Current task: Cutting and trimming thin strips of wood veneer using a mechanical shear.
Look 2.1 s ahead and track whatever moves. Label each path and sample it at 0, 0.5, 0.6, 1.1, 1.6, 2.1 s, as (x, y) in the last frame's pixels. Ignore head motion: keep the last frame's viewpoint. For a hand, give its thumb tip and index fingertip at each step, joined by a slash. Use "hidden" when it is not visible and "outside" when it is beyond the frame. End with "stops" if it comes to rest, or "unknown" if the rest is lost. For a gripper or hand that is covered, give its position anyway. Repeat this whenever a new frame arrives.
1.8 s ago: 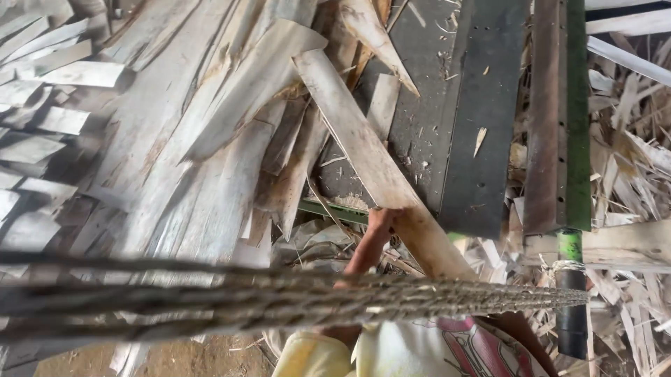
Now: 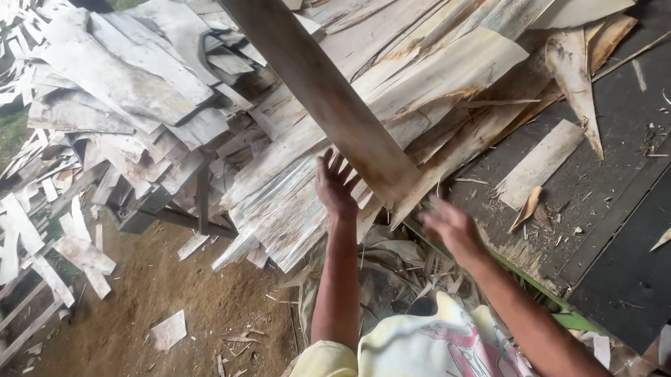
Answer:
long trimmed veneer strip: (320, 89) (182, 42) stops
wide veneer sheet with ragged brown edge: (404, 103) (404, 103) (404, 103) (404, 103) (354, 105) (360, 126)
left hand: (322, 160)/(334, 150) (374, 223)/(375, 218) (373, 215)/(374, 210) (347, 143)/(353, 145) (348, 129)/(349, 130) (362, 165)/(365, 166)
right hand: (431, 221)/(435, 201) (426, 283)/(426, 274) (433, 288)/(433, 280) (433, 298)/(435, 291) (433, 254)/(432, 248) (400, 172)/(397, 172)

